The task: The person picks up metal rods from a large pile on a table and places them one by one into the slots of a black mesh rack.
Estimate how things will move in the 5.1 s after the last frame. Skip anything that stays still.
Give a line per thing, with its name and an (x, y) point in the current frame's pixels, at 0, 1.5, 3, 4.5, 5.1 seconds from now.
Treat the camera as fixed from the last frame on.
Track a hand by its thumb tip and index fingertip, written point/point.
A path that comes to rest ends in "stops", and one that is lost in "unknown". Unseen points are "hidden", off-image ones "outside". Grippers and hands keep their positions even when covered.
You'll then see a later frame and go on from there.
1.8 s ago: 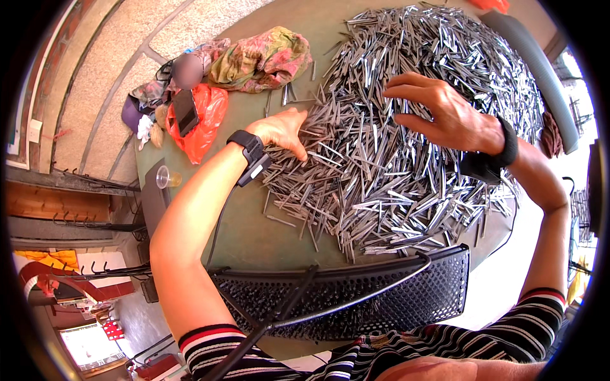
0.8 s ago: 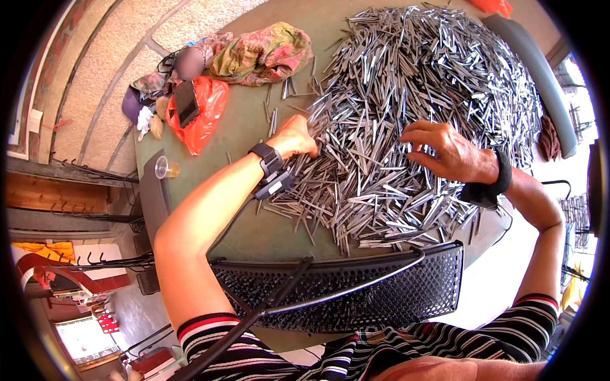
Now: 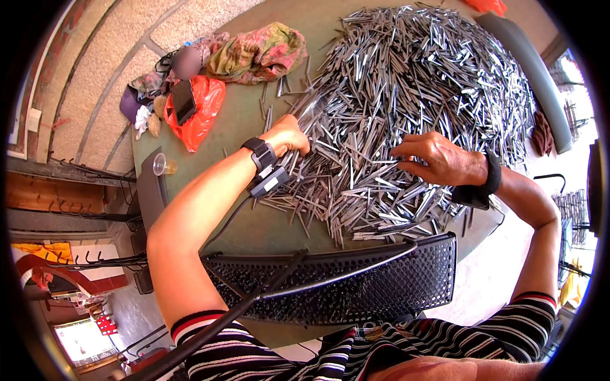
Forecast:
bundle of metal rods: (305, 114) (308, 112) (293, 114) outside (421, 138)
left hand: (301, 153)/(295, 142) (324, 104)/(324, 103) (307, 105)/(308, 106) outside (459, 167)/(455, 152)
right hand: (404, 168)/(398, 156) (319, 145)/(320, 140) (341, 125)/(346, 131) (492, 320)/(443, 323) (433, 139)/(418, 138)

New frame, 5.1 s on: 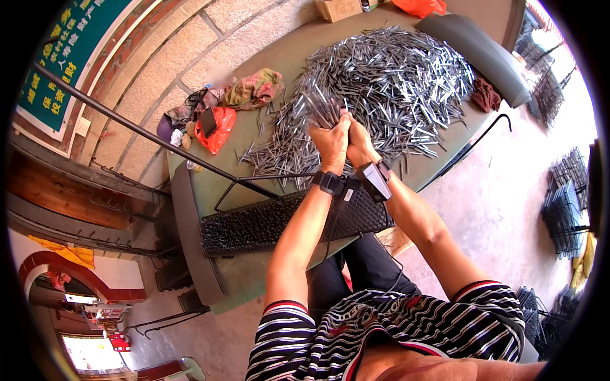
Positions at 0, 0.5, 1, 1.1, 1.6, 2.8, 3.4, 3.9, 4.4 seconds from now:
bundle of metal rods: (324, 110) (308, 117) (305, 112) (295, 118) (290, 110) (315, 220) (315, 280) (255, 274) (238, 256)
left hand: (341, 114)/(335, 107) (332, 114)/(327, 113) (322, 117)/(318, 117) (314, 121)/(310, 120) (310, 110)/(305, 109) (334, 231)/(334, 217) (334, 285)/(335, 277) (266, 271)/(266, 268) (248, 247)/(246, 248)
right hand: (345, 114)/(333, 115) (325, 128)/(320, 125) (318, 106)/(311, 115) (313, 108)/(306, 119) (322, 104)/(305, 113) (311, 161)/(288, 188) (291, 271)/(295, 273) (378, 197)/(377, 186) (381, 195)/(387, 179)

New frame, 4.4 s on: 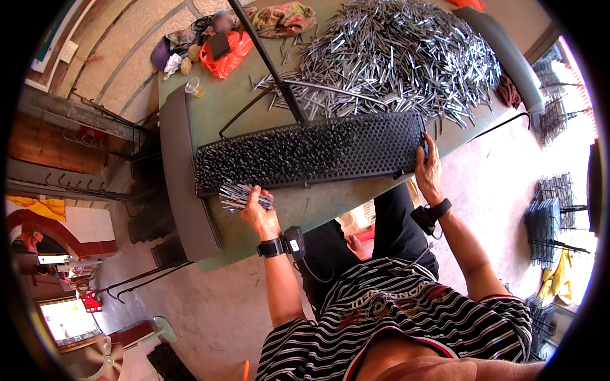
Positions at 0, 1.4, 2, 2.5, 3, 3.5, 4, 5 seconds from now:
bundle of metal rods: (242, 197) (332, 177) (332, 177) (328, 174) stops
left hand: (256, 186)/(253, 187) (354, 182)/(347, 174) (353, 181)/(345, 172) (351, 177)/(343, 171) stops
right hand: (419, 149)/(426, 135) (381, 118)/(382, 115) (367, 113)/(370, 108) (356, 154)/(357, 153) (369, 115)/(370, 111) (351, 159)/(355, 157) (368, 117)/(370, 113) (360, 122)/(362, 116)

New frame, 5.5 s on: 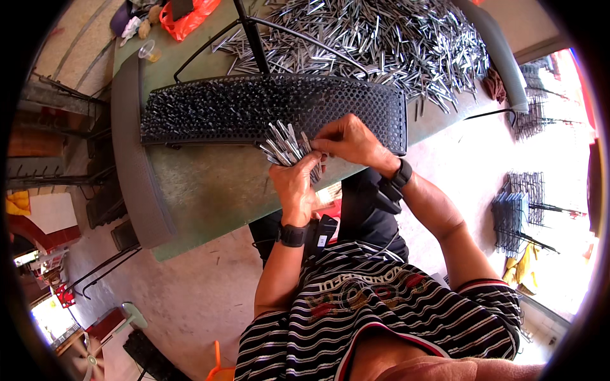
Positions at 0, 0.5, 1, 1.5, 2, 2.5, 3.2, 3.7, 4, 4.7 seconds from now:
bundle of metal rods: (289, 149) (288, 152) (285, 154) (288, 152) (289, 153) (296, 154) (294, 160) stops
left hand: (318, 152)/(308, 143) (314, 153)/(305, 146) (309, 153)/(299, 148) (313, 153)/(307, 149) (315, 157)/(307, 156) (324, 160)/(315, 153) (321, 169)/(312, 163) stops
right hand: (320, 137)/(320, 137) (337, 110)/(335, 109) (329, 95)/(330, 91) (319, 139)/(320, 140) (326, 104)/(328, 98) (327, 116)/(325, 116) (316, 121)/(318, 117) (328, 105)/(330, 100) (317, 117)/(318, 112) (326, 110)/(326, 106)

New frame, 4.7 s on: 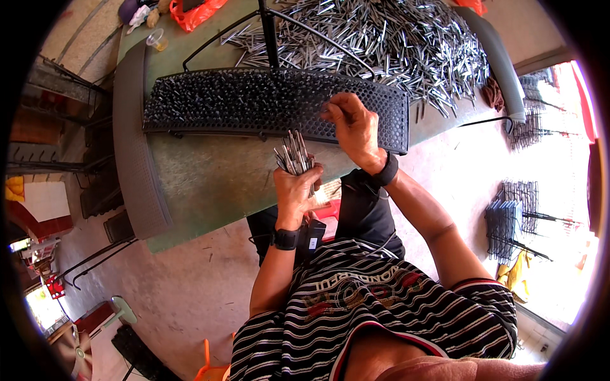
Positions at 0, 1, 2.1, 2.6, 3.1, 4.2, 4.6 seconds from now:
bundle of metal rods: (296, 157) (298, 161) (300, 164) (300, 165) (343, 147) (336, 150) (334, 149)
left hand: (322, 168)/(314, 160) (323, 172)/(315, 163) (323, 175)/(316, 166) (324, 178)/(317, 168) (364, 166)/(358, 154) (360, 165)/(355, 159) (357, 166)/(354, 154)
right hand: (332, 106)/(332, 102) (326, 110)/(329, 104) (328, 111)/(328, 104) (316, 131)/(315, 127) (361, 114)/(359, 114) (344, 116)/(342, 117) (352, 101)/(348, 107)

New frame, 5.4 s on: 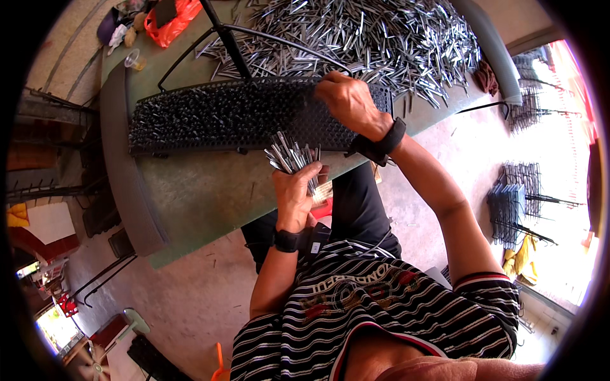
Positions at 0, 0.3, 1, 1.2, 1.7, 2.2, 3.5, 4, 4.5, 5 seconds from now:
bundle of metal rods: (295, 158) (292, 157) (285, 159) (283, 159) (286, 158) (282, 160) (279, 161) (278, 160) (282, 161) (283, 160)
left hand: (318, 163)/(313, 154) (319, 157)/(313, 150) (310, 160)/(305, 153) (309, 159)/(303, 152) (311, 161)/(307, 157) (308, 161)/(302, 155) (306, 164)/(300, 156) (304, 161)/(299, 153) (307, 162)/(302, 156) (309, 161)/(302, 154)
right hand: (323, 92)/(323, 88) (319, 138)/(319, 141) (322, 93)/(323, 90) (318, 119)/(320, 117) (327, 93)/(328, 91) (313, 117)/(316, 112) (320, 103)/(321, 97) (315, 105)/(313, 100) (317, 110)/(315, 107) (314, 121)/(316, 114)

